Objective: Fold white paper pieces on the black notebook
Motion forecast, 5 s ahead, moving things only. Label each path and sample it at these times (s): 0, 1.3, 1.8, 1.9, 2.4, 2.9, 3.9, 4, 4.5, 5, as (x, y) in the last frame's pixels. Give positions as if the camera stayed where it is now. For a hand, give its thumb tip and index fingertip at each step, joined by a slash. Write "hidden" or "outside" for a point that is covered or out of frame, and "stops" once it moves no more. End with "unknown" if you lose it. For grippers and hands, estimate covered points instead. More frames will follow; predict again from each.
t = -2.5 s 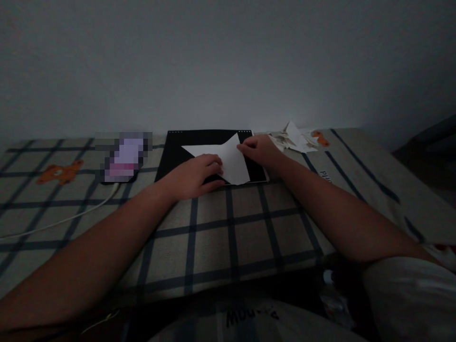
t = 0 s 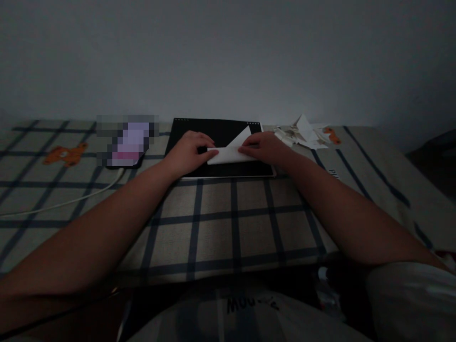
left hand: (217, 152)/(215, 154) (243, 191)/(238, 165) (243, 191)/(243, 168) (243, 192)/(243, 169) (243, 192)/(243, 168) (243, 192)/(242, 168) (244, 191)/(240, 167) (243, 191)/(240, 167) (242, 191)/(238, 165) (243, 191)/(228, 161)

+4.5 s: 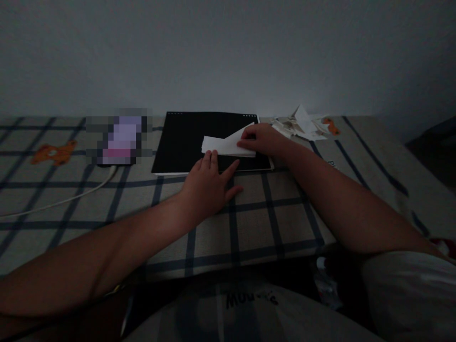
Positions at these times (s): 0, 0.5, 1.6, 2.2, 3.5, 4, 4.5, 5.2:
left hand: (239, 186)/(234, 160) (240, 186)/(224, 155) (240, 185)/(235, 159) (240, 184)/(235, 159) (239, 185)/(231, 160) (238, 186)/(232, 160) (240, 185)/(241, 162) (239, 185)/(241, 161)
right hand: (238, 144)/(241, 147) (238, 145)/(240, 145) (238, 145)/(241, 145) (238, 152)/(235, 142) (237, 152)/(234, 142) (235, 153)/(234, 142) (238, 154)/(233, 142) (244, 156)/(234, 140)

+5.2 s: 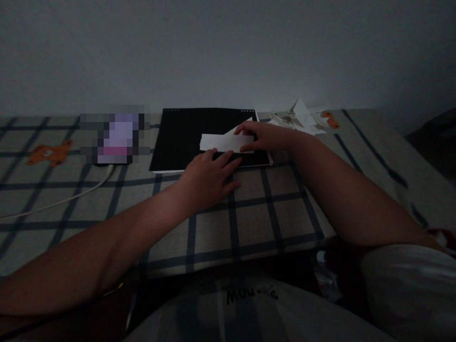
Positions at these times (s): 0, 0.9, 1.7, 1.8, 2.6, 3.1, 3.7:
left hand: (238, 181)/(239, 158) (240, 178)/(238, 148) (242, 178)/(232, 153) (242, 179)/(231, 154) (232, 166)/(214, 145) (241, 178)/(230, 152) (230, 170)/(213, 147)
right hand: (242, 152)/(232, 137) (250, 154)/(231, 138) (244, 154)/(230, 140) (244, 154)/(230, 140) (243, 154)/(229, 138) (238, 146)/(228, 134) (231, 151)/(226, 154)

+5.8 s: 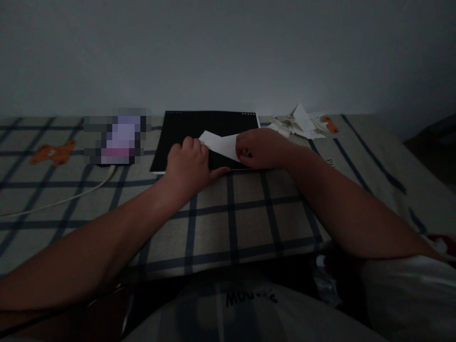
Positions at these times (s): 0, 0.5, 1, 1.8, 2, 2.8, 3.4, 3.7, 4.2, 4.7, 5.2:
left hand: (228, 165)/(206, 151) (230, 165)/(213, 158) (228, 163)/(210, 164) (216, 152)/(223, 143) (217, 154)/(222, 145) (214, 154)/(216, 149) (216, 156)/(225, 149) (217, 153)/(212, 155) (220, 159)/(227, 146) (218, 156)/(222, 145) (218, 156)/(221, 143)
right hand: (239, 156)/(237, 158) (232, 152)/(222, 147) (232, 152)/(220, 146) (230, 153)/(214, 158) (232, 149)/(222, 147) (234, 143)/(231, 145) (238, 136)/(230, 137) (240, 136)/(233, 139) (238, 142)/(234, 146) (237, 143)/(228, 147) (240, 142)/(230, 146)

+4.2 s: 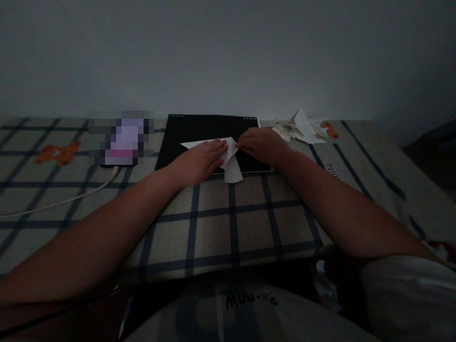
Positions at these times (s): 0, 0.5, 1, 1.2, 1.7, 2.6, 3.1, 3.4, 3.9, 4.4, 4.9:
left hand: (222, 161)/(229, 149) (220, 159)/(224, 148) (220, 159)/(223, 146) (220, 159)/(224, 145) (220, 159)/(224, 144) (221, 159)/(224, 144) (220, 159)/(223, 143) (220, 159)/(224, 142) (219, 157)/(225, 143) (219, 157)/(222, 143) (217, 157)/(220, 143)

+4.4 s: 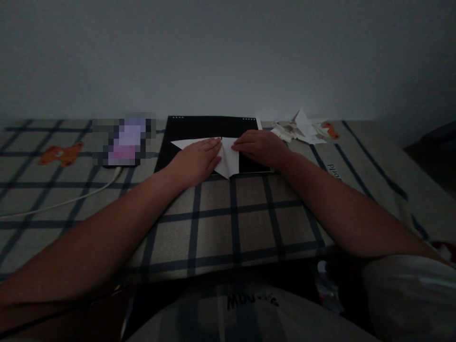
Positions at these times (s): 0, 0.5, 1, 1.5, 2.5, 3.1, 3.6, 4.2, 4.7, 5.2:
white folded paper sheet: (222, 153) (222, 153) (220, 151) (216, 143) (215, 141) (214, 139) (211, 137) stops

